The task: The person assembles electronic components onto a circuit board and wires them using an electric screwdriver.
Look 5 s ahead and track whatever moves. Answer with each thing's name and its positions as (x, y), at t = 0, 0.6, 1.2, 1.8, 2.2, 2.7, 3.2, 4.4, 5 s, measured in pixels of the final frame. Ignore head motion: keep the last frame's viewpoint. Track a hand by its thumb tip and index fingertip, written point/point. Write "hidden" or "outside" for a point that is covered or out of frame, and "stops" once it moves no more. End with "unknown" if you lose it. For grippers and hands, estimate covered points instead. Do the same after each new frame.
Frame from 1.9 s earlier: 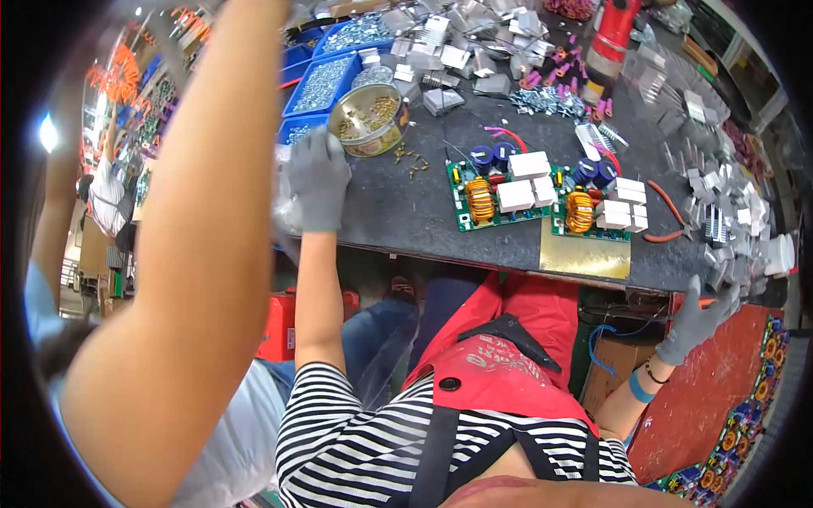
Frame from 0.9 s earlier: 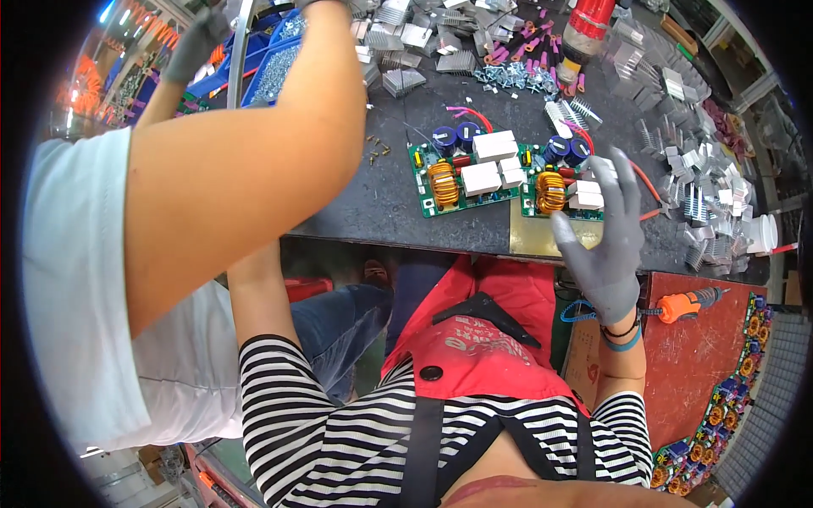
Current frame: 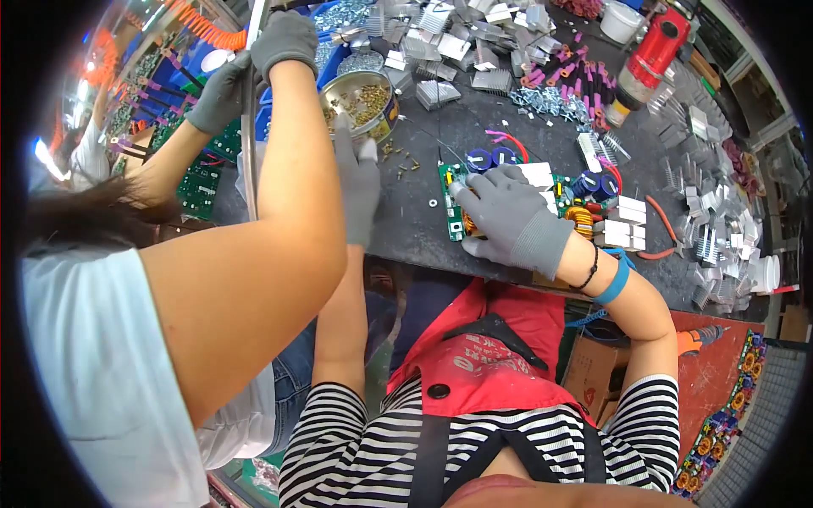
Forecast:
green circuit board with copper coil and heat sinks: (495, 194) (491, 194) (495, 178) (482, 180) (481, 182) (486, 173) (488, 181) (477, 186) (471, 178)
left hand: (370, 155)/(357, 136) (348, 205)/(339, 192) (429, 210)/(417, 194) (453, 238)/(436, 204) (455, 238)/(433, 207) (429, 158)/(422, 149) (423, 124)/(418, 117) (450, 233)/(437, 202) (445, 231)/(431, 196)
right hand: (469, 242)/(453, 192) (481, 237)/(458, 189) (486, 210)/(469, 169) (480, 205)/(467, 179) (484, 216)/(455, 176) (483, 201)/(472, 167) (487, 200)/(476, 179) (478, 207)/(466, 186) (482, 221)/(452, 175)

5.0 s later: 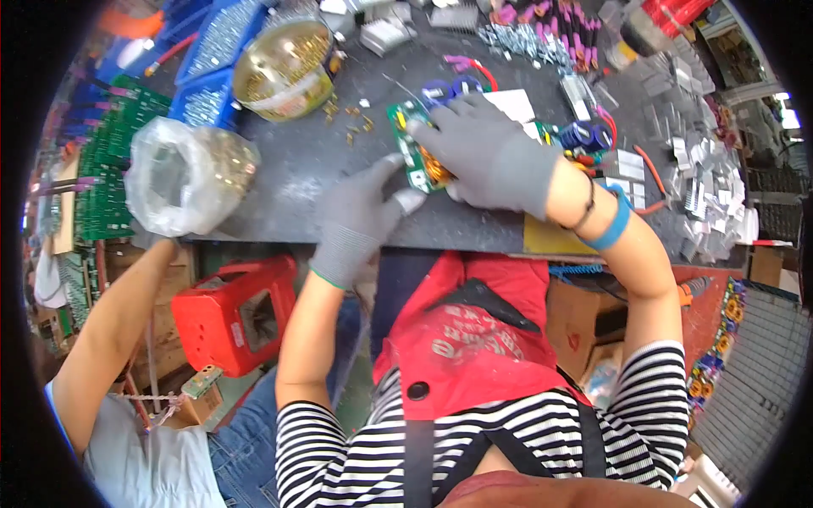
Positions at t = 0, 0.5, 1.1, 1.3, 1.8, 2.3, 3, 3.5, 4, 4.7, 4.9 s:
green circuit board with copper coil and heat sinks: (447, 137) (484, 146) stops
green circuit board with copper coil and heat sinks: (591, 160) (583, 180) (584, 170) (587, 174) (588, 176) (584, 186) (581, 188) (595, 190) stops
left hand: (421, 201)/(399, 161) (432, 212)/(439, 193) (512, 214)/(515, 192) (525, 204)/(528, 189) (527, 230)/(551, 215) (542, 234)/(538, 191) (539, 230)/(540, 190) (528, 158)/(521, 145) outside outside outside
right hand: (464, 186)/(425, 135) (558, 219)/(564, 160) (568, 205)/(567, 161) (571, 205)/(573, 161) (576, 205)/(581, 170) (571, 216)/(573, 187) (566, 224)/(562, 186) (611, 207)/(646, 153) (594, 309)/(625, 289) (589, 289)/(610, 271) (576, 282)/(599, 262)

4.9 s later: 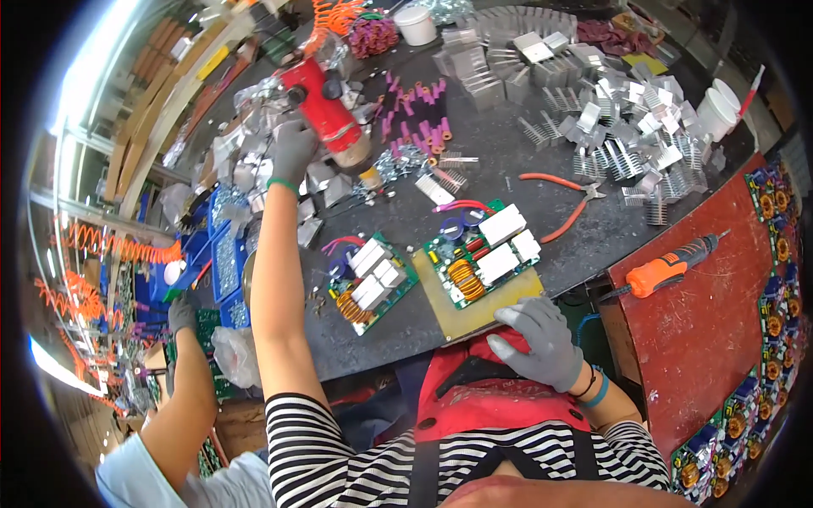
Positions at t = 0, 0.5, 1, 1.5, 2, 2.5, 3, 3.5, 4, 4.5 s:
black cable with pink sleeves and ring lugs: hidden (369, 341) (306, 354) (311, 341) (326, 336) stops
black cable with pink sleeves and ring lugs: hidden (384, 351) (401, 347) (412, 323) stops
red pneumatic screwdriver: (328, 114) (328, 114) (328, 114) (328, 114) (328, 114) (328, 114) (367, 91) (338, 131) (277, 268) (286, 278)
left hand: (313, 119)/(317, 123) (371, 373)/(385, 367) (314, 362)/(302, 346) (315, 348)/(305, 334) (326, 342)/(323, 327) (305, 343)/(282, 322) (265, 335)/(260, 327) (253, 336)/(249, 330) (234, 357)/(229, 350) (329, 353)/(335, 345)
right hand: (497, 340)/(503, 315) (397, 352)/(370, 339) (425, 332)/(417, 327) (434, 310)/(438, 311) (437, 315)/(437, 302) (459, 300)/(458, 273) (397, 106)/(388, 87) (339, 117)/(334, 110) (288, 258)/(280, 227) (270, 263)/(279, 229)

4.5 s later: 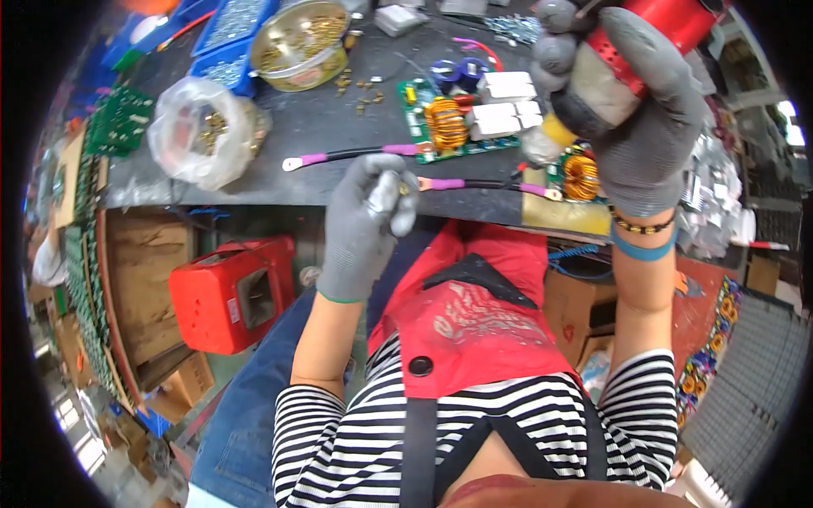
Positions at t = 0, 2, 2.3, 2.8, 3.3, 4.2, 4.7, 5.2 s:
red pneumatic screwdriver: (629, 53) (575, 63) (525, 57) (468, 60) (466, 65) (522, 53) (692, 204) (690, 215)
left hand: (390, 171)/(398, 164) (402, 155)/(397, 137) (408, 152)/(403, 140) (407, 152)/(411, 141) (401, 153)/(410, 140) (391, 132)/(396, 122) (490, 243)/(493, 226) (512, 249)/(521, 226)
right hand: (619, 19)/outside (572, 15)/outside (512, 26)/outside (434, 47)/(453, 27) (407, 83)/(423, 79) (437, 69)/(448, 35) (685, 110)/(662, 43) (681, 121)/(659, 72)

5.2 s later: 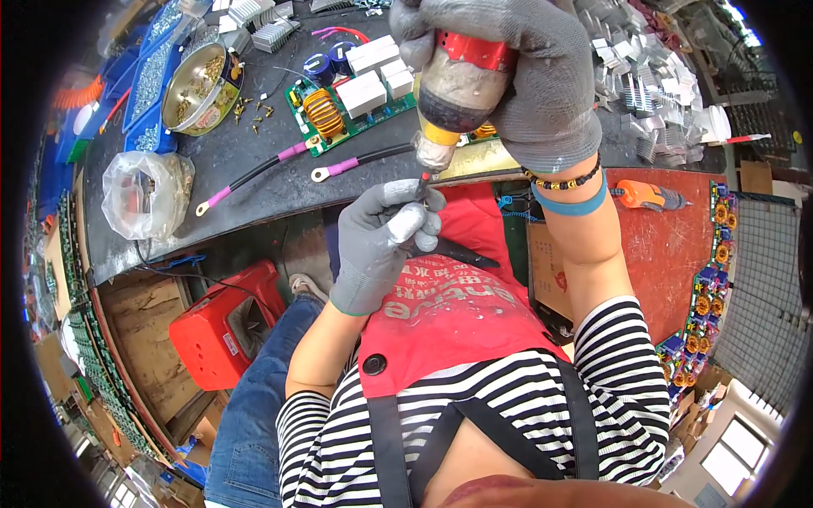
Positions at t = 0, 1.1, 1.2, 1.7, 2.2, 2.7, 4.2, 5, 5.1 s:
black cable with pink sleeves and ring lugs: (385, 152) (385, 152) (385, 152) (390, 153) (384, 155) (380, 161) (418, 146) stops
red pneumatic screwdriver: (473, 57) (500, 52) (501, 52) (541, 56) (550, 57) (519, 46) (557, 30) (563, 27) (563, 24)
left hand: (412, 209)/(418, 183) (417, 204)/(423, 189) (417, 201)/(426, 188) (432, 153)/(427, 122) (438, 149)/(437, 134) (439, 142)/(435, 138) (405, 153)/(404, 123) (178, 167)/(147, 178) (182, 174)/(150, 190)
right hand: outside (473, 28)/(433, 5) (476, 27)/(439, 5) (514, 0)/outside (536, 2)/outside (462, 43)/(482, 30) (512, 33)/(518, 8) (525, 44)/(531, 23) (527, 42)/(529, 26)

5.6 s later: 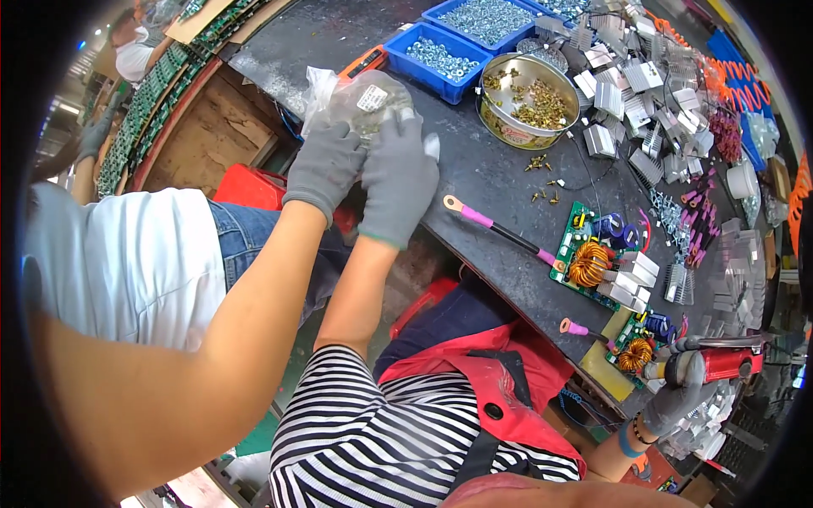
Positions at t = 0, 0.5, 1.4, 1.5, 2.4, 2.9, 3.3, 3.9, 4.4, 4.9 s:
red pneumatic screwdriver: (720, 364) (724, 346) (730, 338) (730, 337) (729, 338) (726, 338) (728, 341) (727, 332) (724, 342) (722, 338)
clear plastic bag of brass screws: (360, 107) (360, 107) (360, 107) (360, 107) (360, 107) (360, 107) (360, 107) (387, 63) (389, 83) (393, 78)
left hand: (431, 141)/(400, 108) (554, 296)/(562, 252) (557, 296)/(566, 260) (557, 296)/(566, 260) (559, 294)/(566, 260) (557, 293)/(565, 260) (542, 258)/(545, 241) (530, 109)/(522, 106) (524, 99)/(523, 95) (382, 183)/(380, 177)
right hand: (697, 358)/(698, 341) (708, 339)/(707, 326) (711, 336)/(707, 321) (711, 336)/(707, 319) (711, 334)/(705, 319) (709, 334)/(702, 319) (711, 339)/(706, 323) (707, 330)/(701, 315) stops

